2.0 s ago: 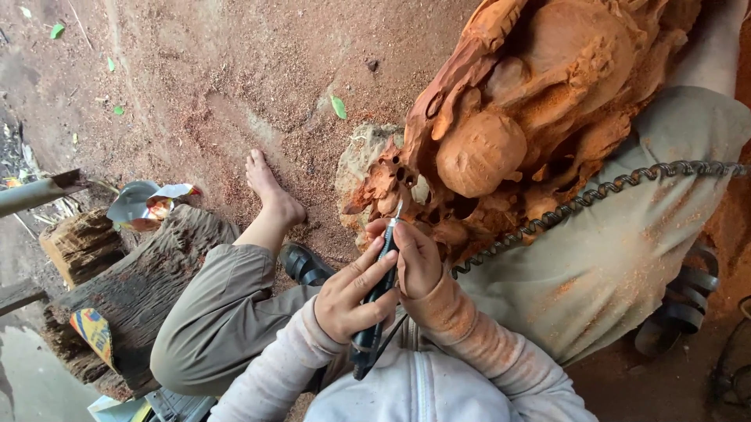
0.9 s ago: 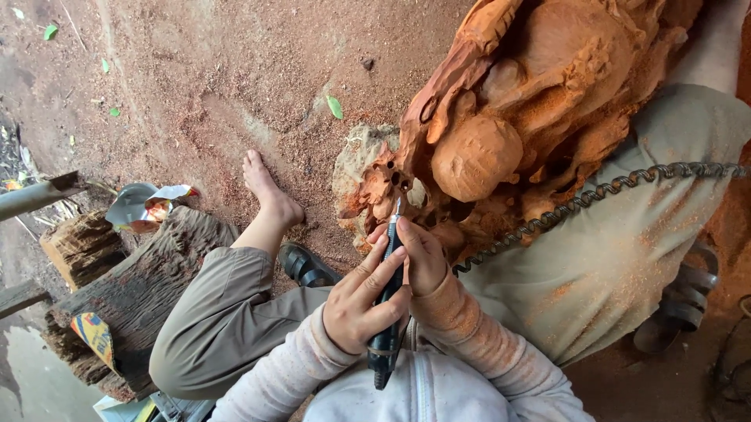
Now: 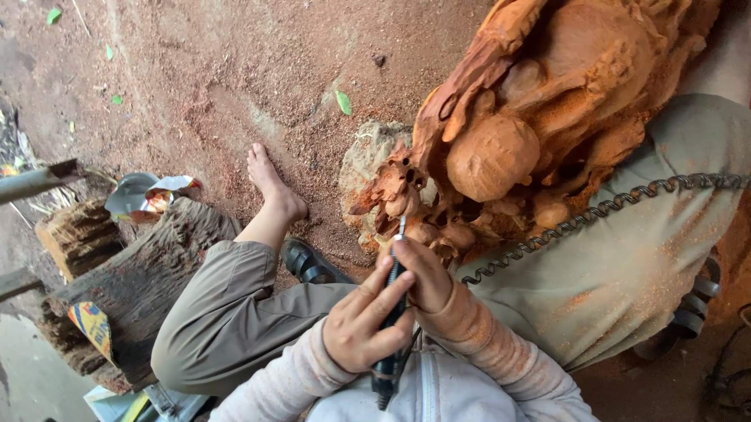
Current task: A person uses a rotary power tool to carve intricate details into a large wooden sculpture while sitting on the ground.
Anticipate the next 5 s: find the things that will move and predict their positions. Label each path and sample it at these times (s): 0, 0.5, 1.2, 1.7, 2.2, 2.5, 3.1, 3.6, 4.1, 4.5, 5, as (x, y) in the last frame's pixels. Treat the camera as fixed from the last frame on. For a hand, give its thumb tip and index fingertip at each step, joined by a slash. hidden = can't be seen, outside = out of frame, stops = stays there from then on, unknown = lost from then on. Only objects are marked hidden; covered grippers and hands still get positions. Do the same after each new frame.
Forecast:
black corded rotary carving tool: (392, 319) (424, 308) (388, 311) (388, 288) (389, 266) (388, 263) (429, 283) (464, 278) (458, 288) (443, 291) (436, 295)
left hand: (411, 313)/(405, 315) (432, 300)/(428, 302) (403, 306)/(398, 310) (373, 307)/(385, 278) (389, 280)/(387, 244) (388, 280)/(387, 244) (434, 297)/(422, 248) (469, 272)/(458, 234) (463, 287)/(466, 259) (449, 286)/(460, 271) (449, 297)/(449, 286)
right hand: (406, 242)/(382, 268) (409, 233)/(397, 259) (387, 277)/(385, 248) (395, 245)/(392, 251) (395, 233)/(397, 235) (396, 231)/(401, 240) (410, 250)/(434, 245) (416, 244)/(446, 245) (416, 243)/(447, 248) (402, 243)/(441, 255) (407, 239)/(437, 255)

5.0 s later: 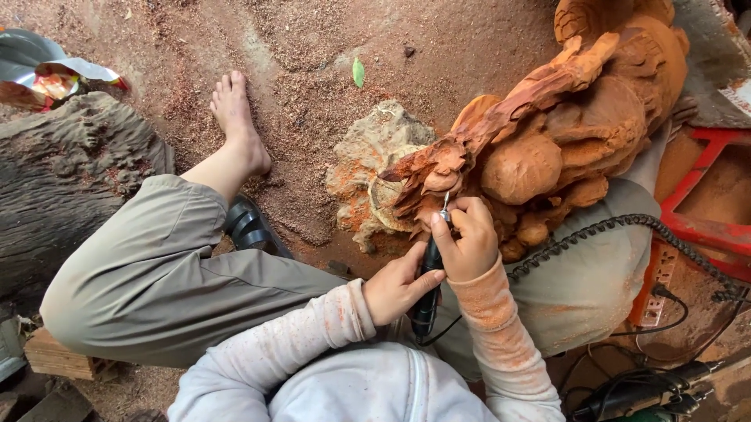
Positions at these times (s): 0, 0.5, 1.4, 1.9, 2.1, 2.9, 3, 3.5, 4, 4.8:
black corded rotary carving tool: (432, 272) (430, 269) (435, 263) (427, 260) (427, 259) (427, 253) (427, 253) (429, 257) (416, 248) (416, 246)
left hand: (445, 276)/(437, 269) (440, 270)/(437, 264) (441, 266)/(441, 249) (432, 262)/(433, 258) (434, 261)/(435, 258) (432, 255)/(431, 254) (431, 255)/(431, 254) (437, 255)/(438, 257) (418, 250)/(423, 249) (416, 241)/(418, 252)
right hand: (429, 213)/(444, 237) (427, 213)/(446, 235) (430, 214)/(447, 231) (417, 208)/(431, 227) (416, 207)/(434, 226) (425, 198)/(437, 221) (424, 197)/(435, 220) (424, 199)/(437, 223) (423, 208)/(437, 229) (426, 201)/(442, 229)

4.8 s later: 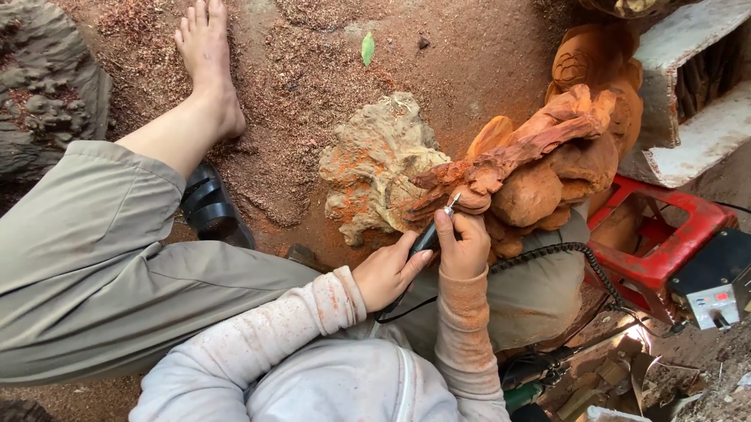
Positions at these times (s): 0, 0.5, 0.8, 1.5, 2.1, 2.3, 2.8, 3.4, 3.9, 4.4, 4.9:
black corded rotary carving tool: (417, 253) (416, 255) (414, 257) (412, 256) (411, 249) (410, 251) (419, 247) (414, 249) (417, 280) (391, 263) (393, 248)
left hand: (425, 251)/(415, 259) (423, 251)/(418, 260) (421, 248)/(418, 261) (419, 247)/(418, 260) (419, 245)/(411, 250) (419, 246)/(411, 257) (426, 253)/(416, 251) (423, 257)/(410, 253) (416, 295)/(405, 286) (397, 274)/(386, 266) (416, 257)/(397, 253)
right hand: (437, 212)/(441, 240) (435, 211)/(441, 242) (432, 209)/(442, 241) (431, 208)/(443, 242) (435, 210)/(435, 237) (433, 206)/(439, 239) (447, 215)/(443, 236) (443, 218)/(436, 241) (444, 257)/(440, 263) (425, 233)/(394, 231) (423, 214)/(391, 207)

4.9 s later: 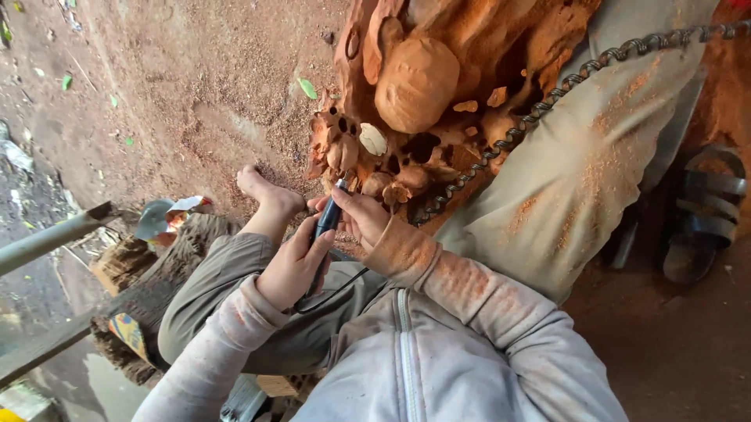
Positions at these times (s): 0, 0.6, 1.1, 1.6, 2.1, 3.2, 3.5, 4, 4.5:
black corded rotary carving tool: (322, 237) (322, 235) (339, 240) (362, 244) (445, 224) (430, 227) stops
left hand: (331, 232)/(332, 236) (328, 233)/(333, 231) (342, 241)/(347, 235) (375, 254)/(372, 229) (437, 225)/(448, 202) (422, 229)/(435, 209) stops
right hand: (336, 189)/(319, 205) (343, 186)/(321, 199) (343, 192)/(327, 215) (343, 199)/(340, 220) (381, 191)/(414, 200) (359, 192)/(392, 201) (368, 191)/(399, 200) (369, 189)/(398, 199) (368, 191)/(393, 199)

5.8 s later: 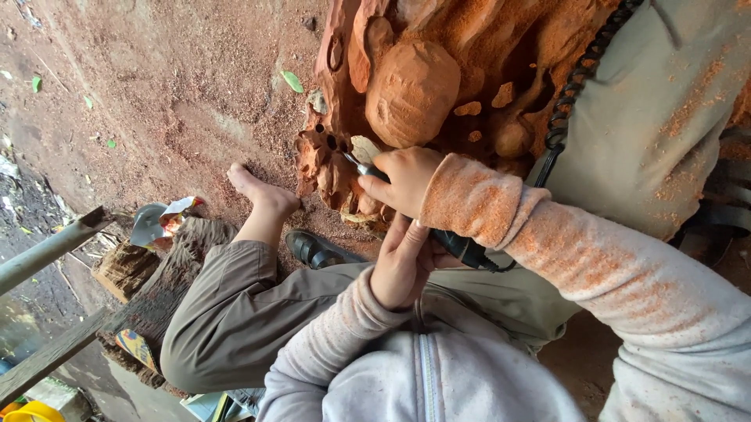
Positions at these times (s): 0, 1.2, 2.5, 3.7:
black corded rotary carving tool: (422, 216) (393, 250) (380, 262) (414, 225)
left hand: (421, 220)/(429, 193) (391, 252)/(410, 248) (377, 261)/(393, 262) (408, 264)/(405, 270)
right hand: (359, 181)/(389, 184) (351, 198)/(386, 214) (346, 209)/(369, 222) (370, 172)/(371, 201)

